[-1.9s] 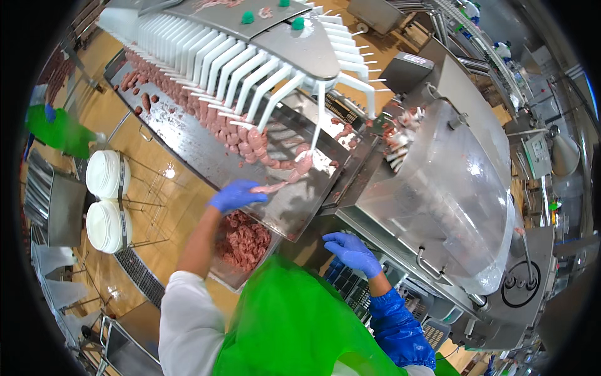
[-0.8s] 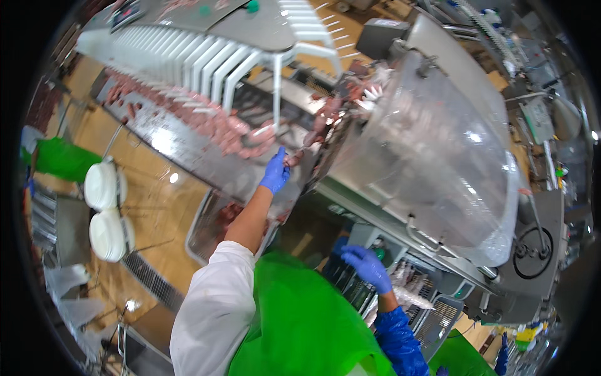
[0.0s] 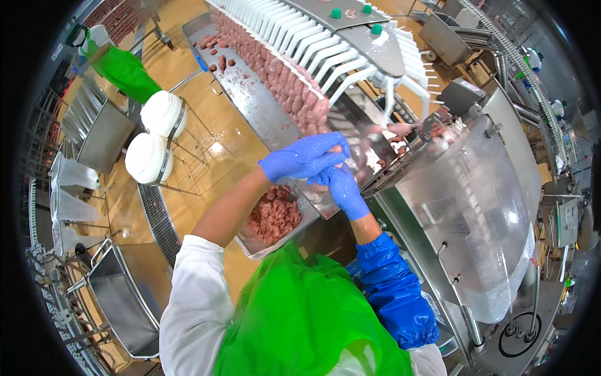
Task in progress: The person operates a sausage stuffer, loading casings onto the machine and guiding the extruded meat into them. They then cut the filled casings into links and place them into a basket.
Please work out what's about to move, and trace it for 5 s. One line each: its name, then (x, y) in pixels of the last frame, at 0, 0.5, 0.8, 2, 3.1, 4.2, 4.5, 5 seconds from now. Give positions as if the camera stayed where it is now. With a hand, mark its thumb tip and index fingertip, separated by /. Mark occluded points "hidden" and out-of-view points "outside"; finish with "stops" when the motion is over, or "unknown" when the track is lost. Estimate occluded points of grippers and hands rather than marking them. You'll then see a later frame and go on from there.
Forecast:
string of pink sausage links: (338, 155) (376, 193) (362, 190) (311, 161) (275, 120) (320, 119) (333, 133) (333, 133)
left hand: (339, 160)/(342, 154) (356, 209)/(357, 203) (334, 202)/(334, 197) (311, 175)/(311, 171) (268, 117)/(277, 120) (304, 115)/(302, 109) (318, 156)/(317, 150) (352, 111)/(347, 113)
right hand: (322, 161)/(314, 158) (420, 165)/(406, 189) (406, 162)/(390, 180) (312, 167)/(311, 173) (305, 162)/(306, 155) (348, 181)/(345, 176) (441, 303)/(437, 298) (496, 278)/(495, 273)

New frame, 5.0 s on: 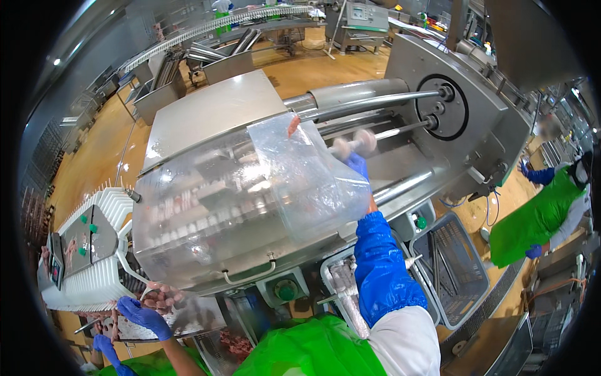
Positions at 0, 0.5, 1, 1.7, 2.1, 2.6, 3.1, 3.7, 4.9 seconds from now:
white bunched sausage casing: (370, 282) (370, 282) (370, 282) (376, 268) (360, 262) (233, 190) (201, 165) (216, 165) (217, 165)
metal casing carrier rod: (366, 281) (366, 281) (366, 281) (369, 269) (360, 262) (233, 186) (206, 163) (227, 171) (215, 166)
left hand: (128, 300)/(130, 303) (153, 204)/(155, 198) (298, 104)/(297, 109) (236, 331)/(239, 332) (230, 343)/(230, 334) (181, 262)/(168, 244) (159, 195)/(161, 174) (162, 198)/(163, 176) (169, 190)/(170, 168)
right hand: (348, 153)/(342, 154) (370, 151)/(366, 147) (407, 274)/(401, 276) (408, 254)/(385, 238) (401, 241)/(375, 226) (261, 248)/(258, 205) (247, 149)/(228, 137) (334, 120)/(337, 114) (366, 108)/(366, 103)

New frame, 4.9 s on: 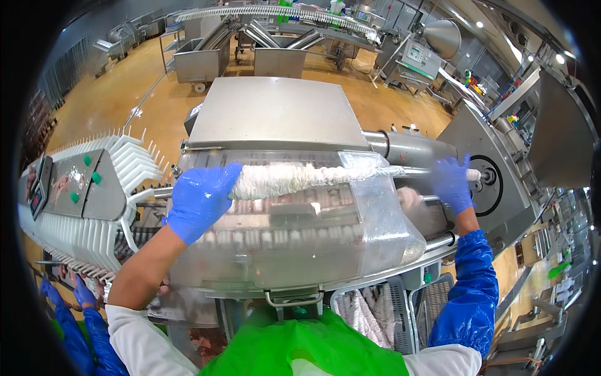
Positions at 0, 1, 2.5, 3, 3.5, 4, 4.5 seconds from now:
white bunched sausage casing: (286, 179) (267, 176) (448, 171) (447, 170) (419, 167) (434, 172) (434, 172)
metal casing carrier rod: (282, 179) (260, 174) (398, 335) (464, 331) stops
left hand: (221, 187)/(235, 165) (209, 184)/(222, 163) (415, 169)/(412, 161) (394, 172)/(386, 164) (403, 175)/(399, 168) (328, 184)/(318, 185) (342, 166)/(334, 157)
right hand: (432, 174)/(434, 169) (294, 188)/(294, 169) (368, 347)/(365, 352) (451, 229)/(466, 220) (432, 151)/(426, 150) (382, 218)/(378, 213) (403, 203)/(401, 196)

